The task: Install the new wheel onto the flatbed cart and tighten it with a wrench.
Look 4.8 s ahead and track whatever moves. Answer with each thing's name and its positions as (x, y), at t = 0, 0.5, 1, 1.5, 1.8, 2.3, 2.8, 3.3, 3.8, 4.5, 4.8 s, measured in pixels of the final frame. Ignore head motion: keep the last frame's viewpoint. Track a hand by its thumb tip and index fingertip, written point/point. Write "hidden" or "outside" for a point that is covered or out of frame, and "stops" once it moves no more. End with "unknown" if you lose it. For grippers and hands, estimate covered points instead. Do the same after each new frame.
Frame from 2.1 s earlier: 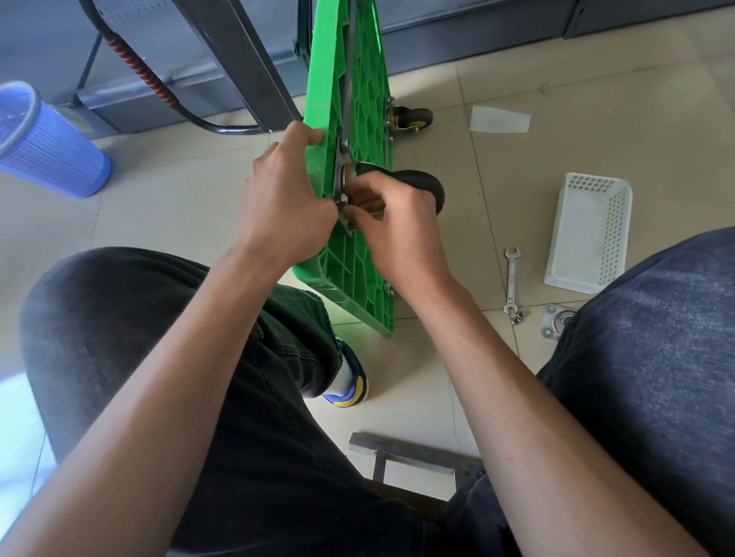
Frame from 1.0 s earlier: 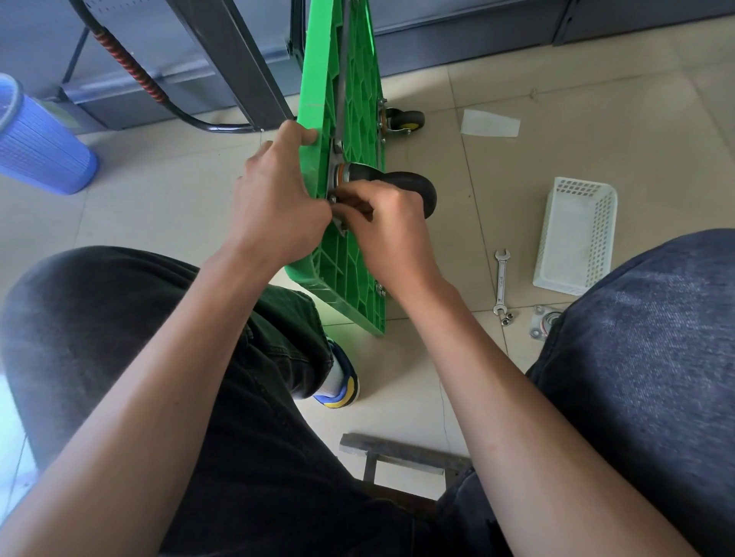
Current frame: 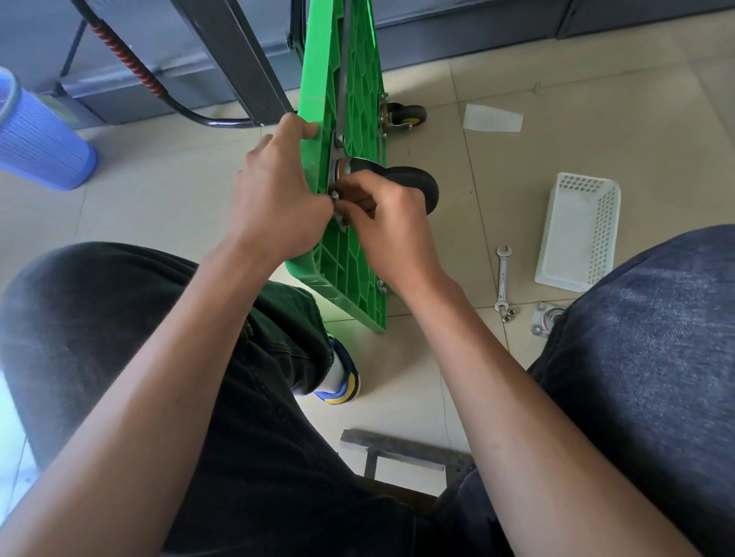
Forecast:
right hand: (342, 202)/(339, 187) (342, 197)/(339, 192) (343, 203)/(340, 190) (350, 208)/(352, 192) (342, 206)/(344, 195) (342, 199)/(340, 198) (345, 211)/(342, 187) (346, 209)/(349, 186) (351, 204)/(352, 192) (345, 197)/(341, 191) (342, 185)/(349, 216)

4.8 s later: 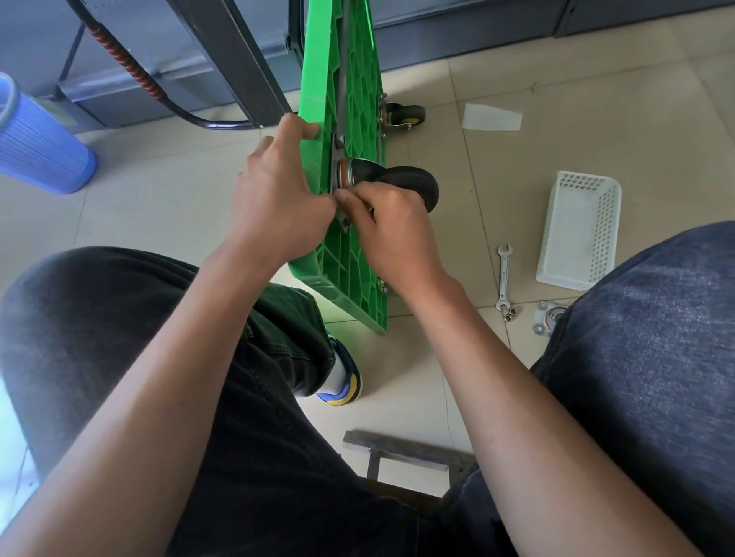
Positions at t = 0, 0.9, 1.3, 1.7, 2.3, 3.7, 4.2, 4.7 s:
black and yellow swivel caster: (402, 183) (402, 183) (403, 183) (402, 184) (403, 185) (401, 186) (397, 183) (381, 197)
left hand: (327, 194)/(312, 129) (322, 195)/(310, 128) (322, 195)/(311, 129) (322, 199)/(311, 129) (325, 196)/(311, 129) (327, 195)/(314, 130) (350, 164)/(345, 129) (479, 268)/(484, 245)
right hand: (342, 186)/(349, 217) (347, 192)/(349, 198) (346, 205)/(340, 183) (342, 196)/(341, 204) (350, 196)/(344, 182) (343, 199)/(341, 194) (394, 207)/(384, 184) (501, 270)/(494, 260)

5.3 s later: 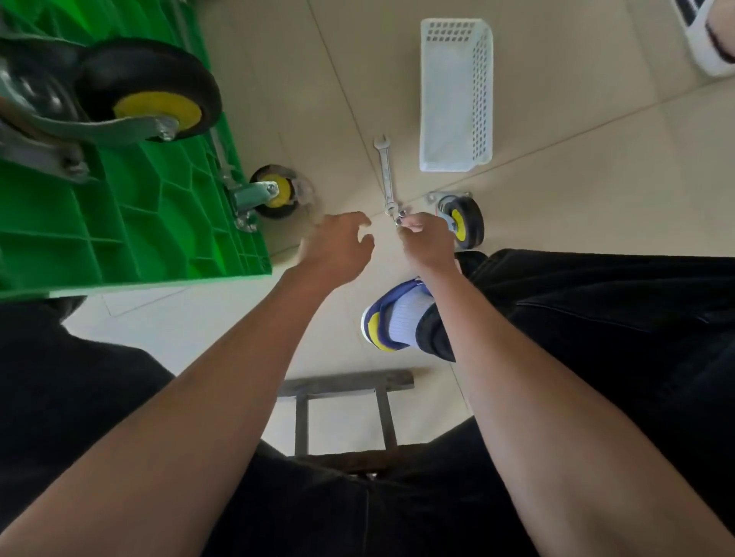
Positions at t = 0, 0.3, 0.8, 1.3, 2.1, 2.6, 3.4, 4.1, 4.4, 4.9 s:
black and yellow swivel caster: (121, 98) (121, 98) (121, 98) (121, 98) (121, 98) (121, 98) (161, 77) (165, 84) stops
small silver nut: (403, 215) (403, 215) (403, 215) (406, 213) (367, 155) (226, 110) (113, 154) (88, 158) (91, 158) (88, 153)
left hand: (370, 232)/(370, 222) (364, 217)/(365, 207) (366, 225)/(368, 216) (365, 224)/(369, 216) (285, 213)/(301, 191) (129, 230)/(152, 197) outside outside outside outside
right hand: (404, 230)/(402, 223) (411, 225)/(408, 220) (405, 214)/(407, 210) (409, 206)/(413, 213) (371, 150)/(363, 160) (234, 130)/(226, 116) (114, 173)/(114, 155) (94, 171)/(96, 157) (103, 173)/(88, 156) (86, 157)/(92, 161)

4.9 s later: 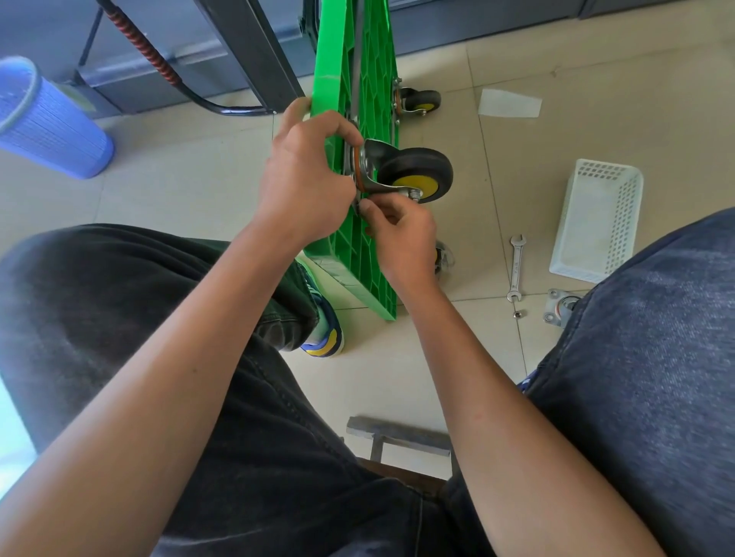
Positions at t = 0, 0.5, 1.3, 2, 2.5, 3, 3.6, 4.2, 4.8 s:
right hand: (364, 203)/(362, 206) (366, 209)/(362, 203) (365, 199)/(365, 226) (364, 206)/(366, 202) (365, 204)/(362, 213) (365, 204)/(364, 215) (364, 215)/(366, 207) (372, 209)/(366, 213) (368, 210)/(364, 207)

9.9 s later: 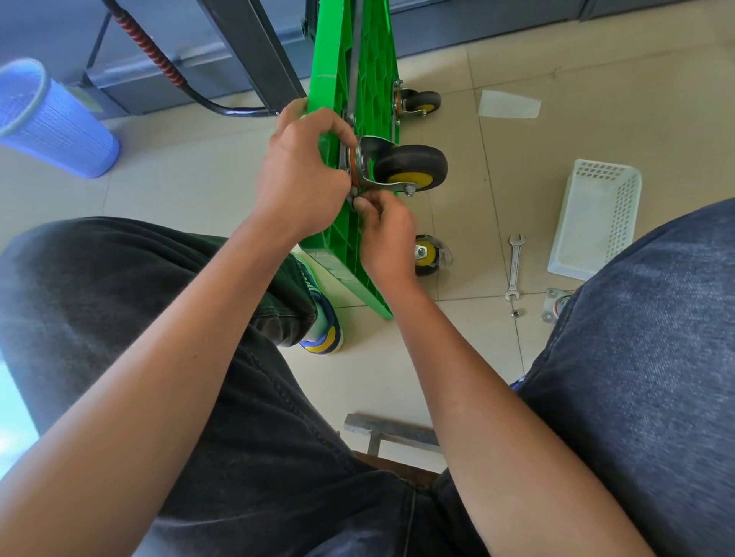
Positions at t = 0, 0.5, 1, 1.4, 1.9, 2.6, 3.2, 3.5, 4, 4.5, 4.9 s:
small silver nut: (516, 314) (516, 314) (516, 314) (516, 314) (516, 313) (516, 313) (520, 280) (522, 233) (496, 186) (452, 130) (396, 127)
left hand: (334, 179)/(354, 142) (344, 169)/(352, 119) (397, 200)/(394, 147) (468, 259)/(474, 228) (499, 299)/(495, 289) (492, 302)/(493, 300) (485, 287)/(488, 283) (472, 267)/(478, 261) (452, 230)/(472, 211) (392, 126)/(417, 105) (340, 106)/(354, 77)
right hand: (361, 199)/(357, 202) (363, 199)/(358, 211) (421, 218)/(414, 211) (483, 277)/(476, 265) (514, 318)/(514, 314) (508, 311)/(520, 311) (520, 283)/(520, 285) (525, 241)/(521, 241) (497, 194)/(497, 187) (447, 133)/(450, 130) (398, 138)/(396, 126)

